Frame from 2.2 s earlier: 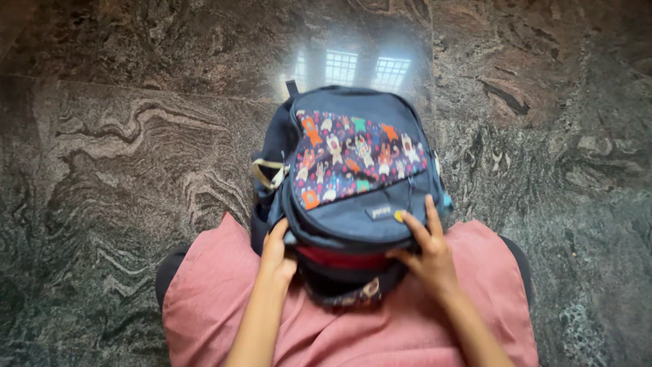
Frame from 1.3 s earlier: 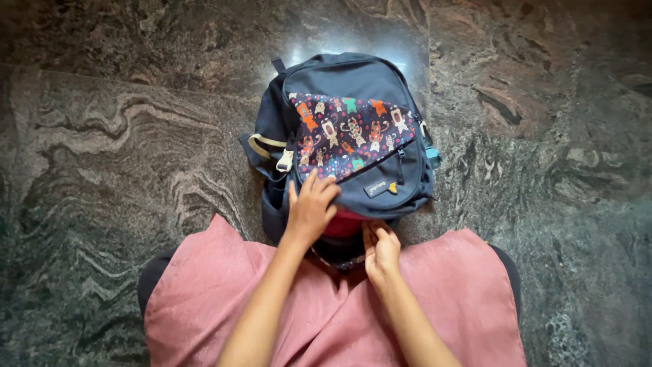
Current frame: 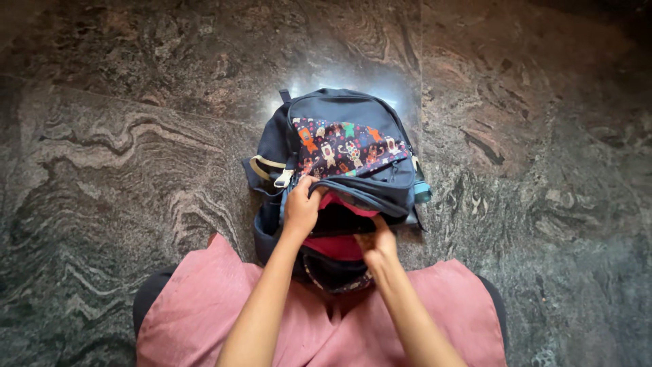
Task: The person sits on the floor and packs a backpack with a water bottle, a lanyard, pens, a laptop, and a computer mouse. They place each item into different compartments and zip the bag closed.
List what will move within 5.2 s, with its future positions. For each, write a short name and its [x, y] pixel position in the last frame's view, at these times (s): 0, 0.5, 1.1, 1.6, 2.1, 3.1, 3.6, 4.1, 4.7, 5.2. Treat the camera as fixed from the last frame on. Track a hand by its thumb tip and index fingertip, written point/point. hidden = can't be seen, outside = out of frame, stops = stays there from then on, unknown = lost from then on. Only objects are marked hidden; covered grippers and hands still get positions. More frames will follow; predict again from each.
navy backpack with animal print: [339, 178] [338, 180] [340, 187] [351, 179] [351, 179] [351, 179] [351, 179] [351, 179] [351, 179] [359, 193]
black Dell laptop: [346, 223] [393, 251] [439, 297] [433, 320] [487, 315] [521, 289] [514, 287] [513, 285] [524, 287] [521, 273]
left hand: [322, 186]/[318, 184] [310, 189]/[305, 184] [340, 258]/[348, 231] [429, 266]/[429, 240] [494, 328]/[486, 280] [493, 325]/[483, 276] [491, 327]/[480, 281] [488, 337]/[485, 294] outside/[487, 361] [365, 244]/[362, 230]
right hand: [372, 212]/[369, 211] [428, 271]/[426, 267] [544, 358]/[533, 345] outside outside [588, 351]/[582, 338] [586, 353]/[579, 343] [593, 348]/[573, 355] [597, 350]/[590, 350] [458, 287]/[471, 271]

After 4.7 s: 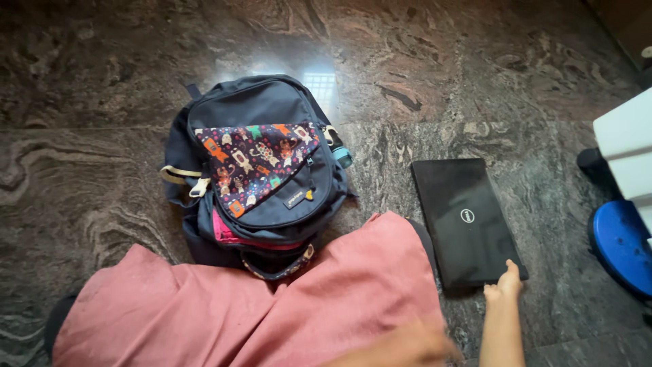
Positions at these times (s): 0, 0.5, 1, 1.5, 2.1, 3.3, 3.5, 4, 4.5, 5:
navy backpack with animal print: [260, 173] [267, 179] [265, 176] [256, 169] [213, 124] [213, 127] [222, 136] [244, 155] [254, 152] [254, 152]
black Dell laptop: [467, 220] [460, 206] stops
black wired computer mouse: hidden hidden hidden hidden hidden hidden hidden [368, 216] [548, 231] [377, 262]
left hand: [406, 331]/[413, 294] [290, 224]/[284, 212] [276, 140]/[266, 139] [279, 133]/[270, 128] [237, 134]/[230, 128] [234, 138]/[230, 134] [236, 144]/[234, 142] [274, 180]/[269, 170] [339, 186]/[335, 202] [312, 171]/[338, 187]
right hand: [509, 256]/[508, 258] [377, 239]/[385, 221] [308, 239]/[308, 218] [285, 212]/[285, 207] [286, 150]/[290, 135] [287, 164]/[294, 145] [275, 183]/[280, 160] [366, 239]/[378, 199] [565, 278]/[510, 212] [398, 285]/[365, 241]

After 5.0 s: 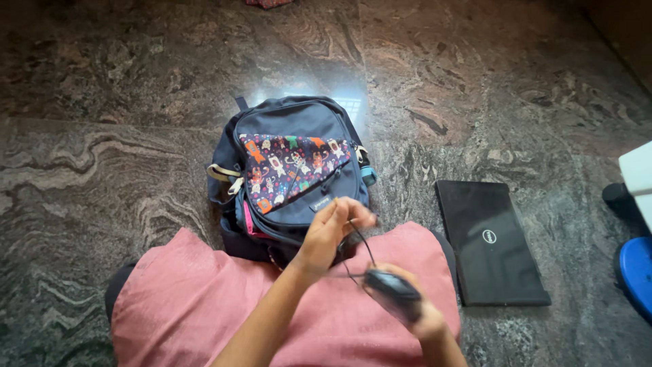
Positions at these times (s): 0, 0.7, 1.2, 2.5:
black wired computer mouse: [392, 293] [547, 240] [622, 292] [321, 291]
left hand: [341, 201]/[363, 217] [399, 288]/[402, 263] [337, 235]/[337, 235] [319, 231]/[321, 175]
right hand: [411, 319]/[383, 270] [569, 285]/[508, 234] outside/[602, 284] [351, 246]/[354, 220]

